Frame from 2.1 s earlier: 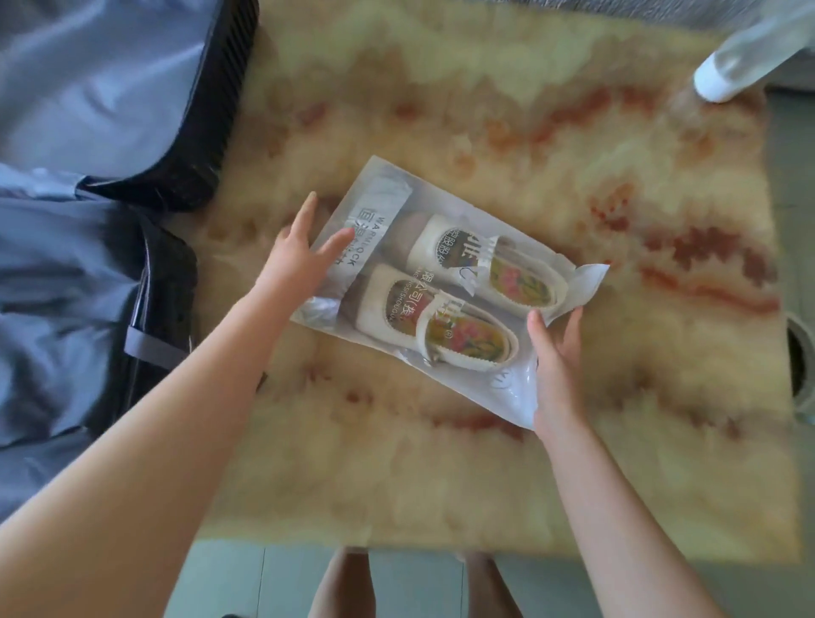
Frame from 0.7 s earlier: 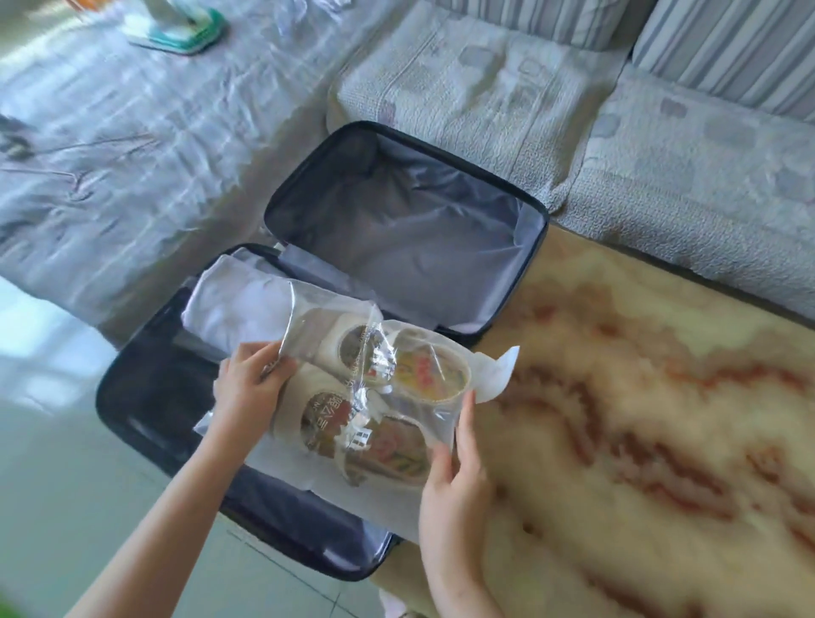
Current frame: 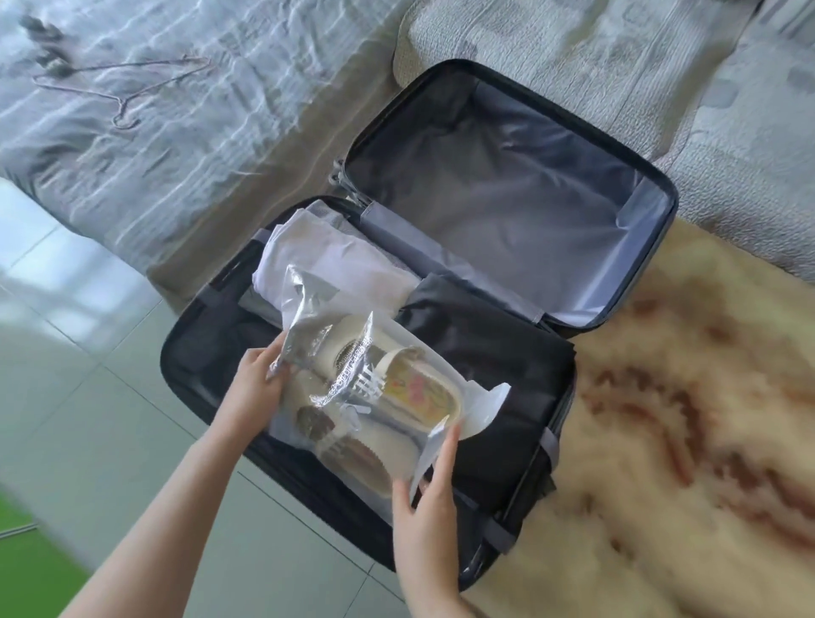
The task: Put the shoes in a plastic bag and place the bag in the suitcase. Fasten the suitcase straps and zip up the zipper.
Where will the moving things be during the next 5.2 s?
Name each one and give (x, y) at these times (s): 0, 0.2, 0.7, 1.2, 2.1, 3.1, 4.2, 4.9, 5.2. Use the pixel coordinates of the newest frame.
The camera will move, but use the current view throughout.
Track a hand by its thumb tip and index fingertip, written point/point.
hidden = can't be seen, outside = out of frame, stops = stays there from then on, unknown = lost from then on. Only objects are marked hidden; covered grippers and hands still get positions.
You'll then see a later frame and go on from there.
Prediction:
white shoes in a clear plastic bag: (369, 401) (363, 407) (363, 410) (360, 412) (344, 405) stops
left hand: (290, 357)/(298, 329) (277, 366)/(284, 337) (386, 412)/(373, 345) (386, 407)/(373, 356) (370, 395)/(378, 349) (515, 429)/(540, 416) (551, 457)/(551, 463) stops
right hand: (397, 475)/(458, 421) (376, 512)/(443, 446) (381, 468)/(418, 388) (393, 453)/(418, 381) (371, 405)/(412, 383) (556, 503)/(558, 465) (535, 487)/(534, 494) (534, 481)/(553, 488) (528, 482)/(548, 485)

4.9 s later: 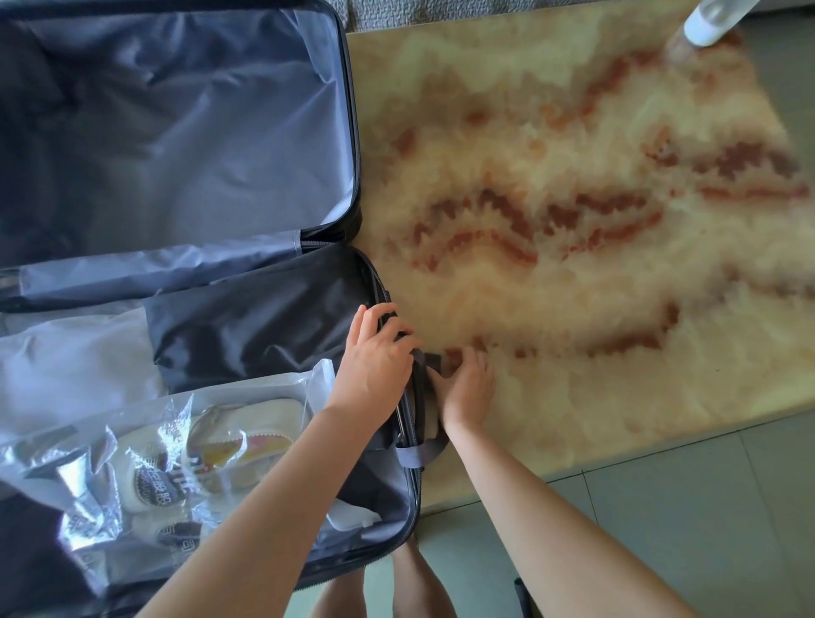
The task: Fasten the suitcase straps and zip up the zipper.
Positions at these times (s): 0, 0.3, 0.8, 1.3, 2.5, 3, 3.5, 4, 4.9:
left hand: (402, 349)/(413, 348) (403, 350)/(413, 347) (398, 354)/(413, 346) (398, 353)/(412, 343) (160, 437)/(169, 420) (129, 441)/(150, 419) (38, 463)/(38, 445) outside outside
right hand: (429, 368)/(448, 359) (428, 372)/(444, 359) (466, 354)/(477, 347) (507, 336)/(515, 329) (301, 430)/(254, 417) (190, 421)/(174, 408) (35, 465)/(68, 456) outside outside

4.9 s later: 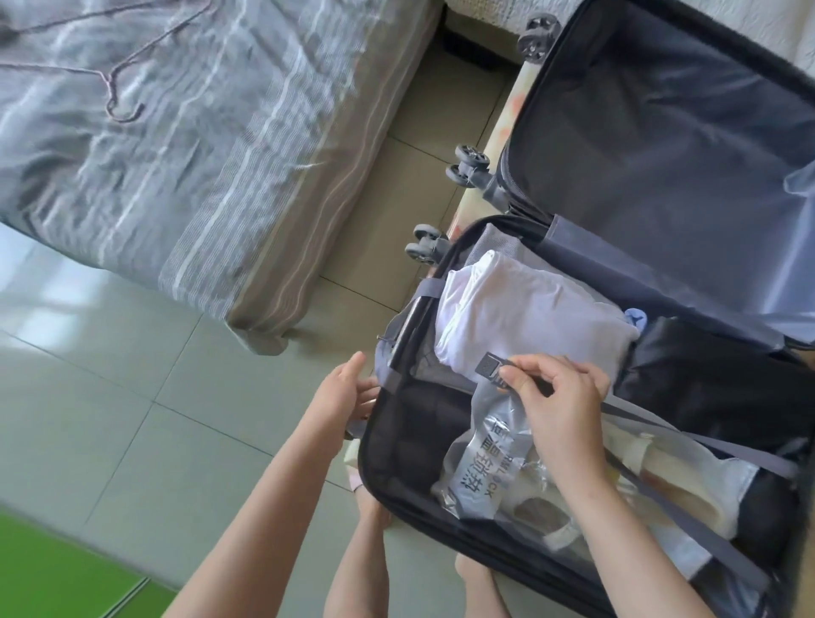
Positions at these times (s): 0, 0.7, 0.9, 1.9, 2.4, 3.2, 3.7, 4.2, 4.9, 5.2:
left hand: (361, 353)/(376, 364) (389, 313)/(367, 323) (386, 329)/(374, 313) (580, 381)/(606, 343) (612, 408)/(619, 398) (627, 439)/(635, 440) (621, 439)/(615, 405) (573, 431)/(590, 404) (593, 435)/(577, 414) (626, 417)/(610, 394)
right hand: (498, 368)/(502, 366) (505, 377)/(506, 369) (504, 376)/(505, 368) (636, 381)/(629, 382) (668, 406)/(654, 418) (641, 425)/(640, 427) (620, 413)/(621, 411) (629, 428)/(634, 425) (595, 450)/(611, 422) (639, 432)/(638, 405)

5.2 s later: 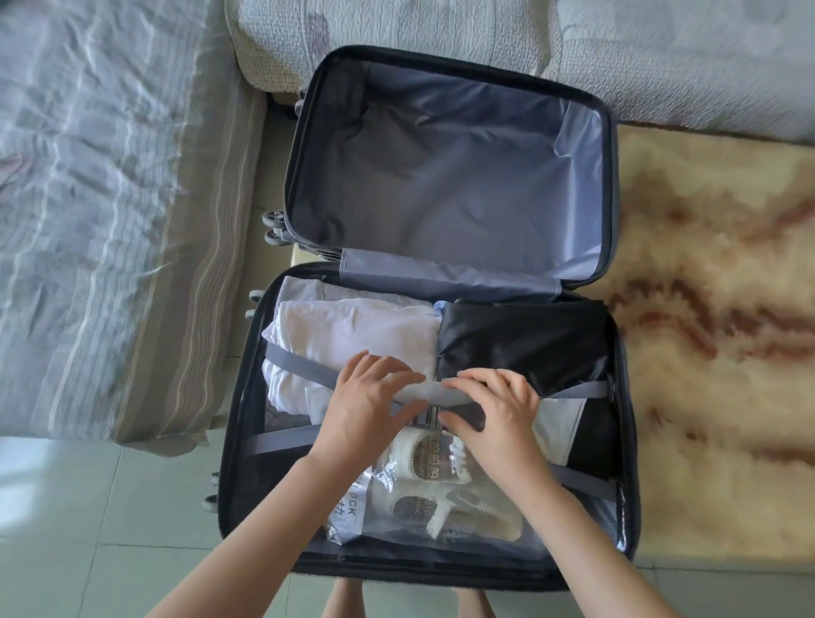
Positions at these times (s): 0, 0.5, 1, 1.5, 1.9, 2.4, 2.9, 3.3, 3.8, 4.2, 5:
black hard-shell suitcase: (443, 312) (443, 312) (421, 277) (428, 260) (448, 227) (495, 192) (549, 166) (526, 228) (478, 359) (442, 381) (407, 398)
left hand: (425, 400)/(418, 384) (476, 246)/(473, 222) (512, 270)/(507, 261) (517, 270)/(502, 249) outside/(629, 11) outside outside outside outside (688, 500)/(732, 285) outside/(593, 510)
right hand: (439, 409)/(444, 384) (541, 229)/(546, 213) (597, 205)/(632, 195) (617, 223)/(618, 195) (645, 221)/(652, 195) (718, 167)/(751, 122) outside outside outside outside (695, 617)/(726, 491)

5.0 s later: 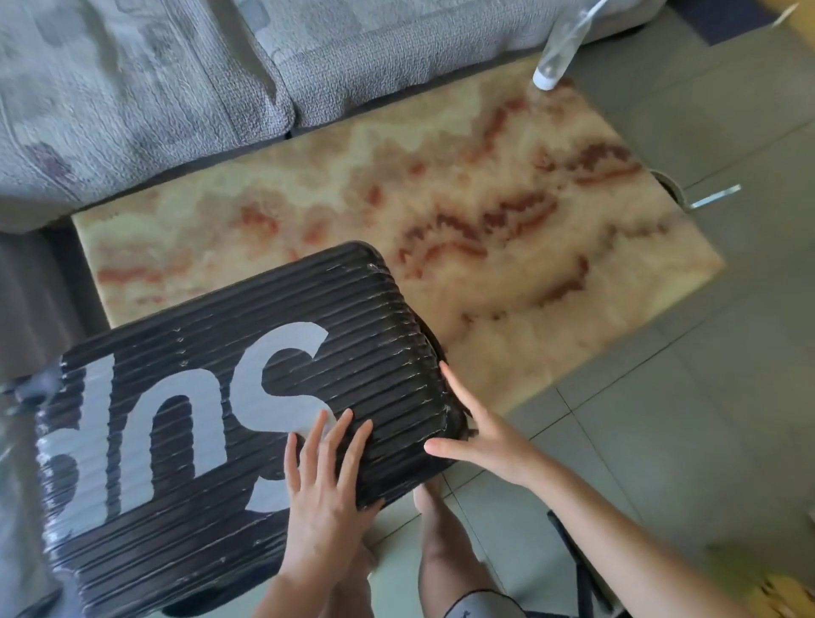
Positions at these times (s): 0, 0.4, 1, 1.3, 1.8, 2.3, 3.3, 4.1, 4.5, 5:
black hard-shell suitcase: (242, 427) (256, 428) (275, 426) (282, 415) (281, 412) (275, 391) (306, 370) (318, 390) (324, 395) (340, 398)
left hand: (384, 506)/(365, 424) (372, 519)/(383, 447) (414, 474)/(403, 445) (390, 430)/(391, 407) (316, 272)/(303, 283) (326, 275)/(310, 285) (337, 278)/(307, 280) (452, 374)/(440, 319) (447, 379)/(437, 337) (465, 387)/(453, 346)
right hand: (421, 448)/(435, 363) (443, 466)/(444, 388) (461, 458)/(459, 382) (456, 442)/(457, 368) (339, 237)/(332, 235) (319, 290)/(309, 298) (420, 302)/(415, 298) (428, 319)/(424, 319) (462, 373)/(458, 377) (485, 420)/(475, 413)

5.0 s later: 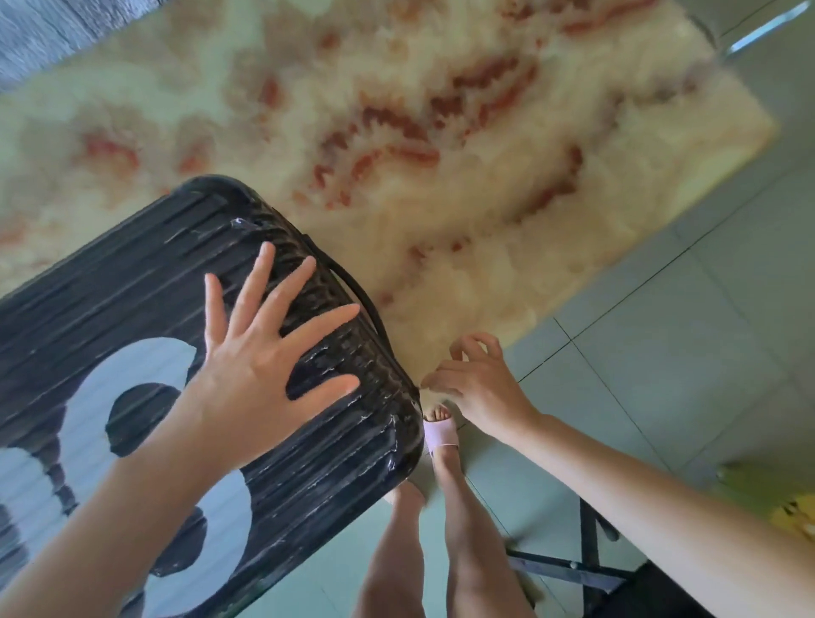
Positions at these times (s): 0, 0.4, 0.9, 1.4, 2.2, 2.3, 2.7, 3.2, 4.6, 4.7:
black hard-shell suitcase: (185, 414) (197, 406) (196, 406) (136, 447) (129, 452) (136, 448) (133, 453) (132, 487) (18, 615) outside
left hand: (365, 382)/(357, 309) (383, 489)/(419, 413) (374, 484)/(405, 417) (364, 473)/(379, 424) (377, 493)/(387, 480) (386, 495)/(390, 481) (395, 484)/(404, 480) (331, 531)/(341, 532) outside outside
right hand: (443, 392)/(425, 388) (454, 396)/(430, 400) (432, 464)/(418, 457) (399, 496)/(390, 484) (409, 495)/(409, 497) (412, 505)/(403, 503) outside/(240, 539) (321, 546)/(182, 531) outside outside

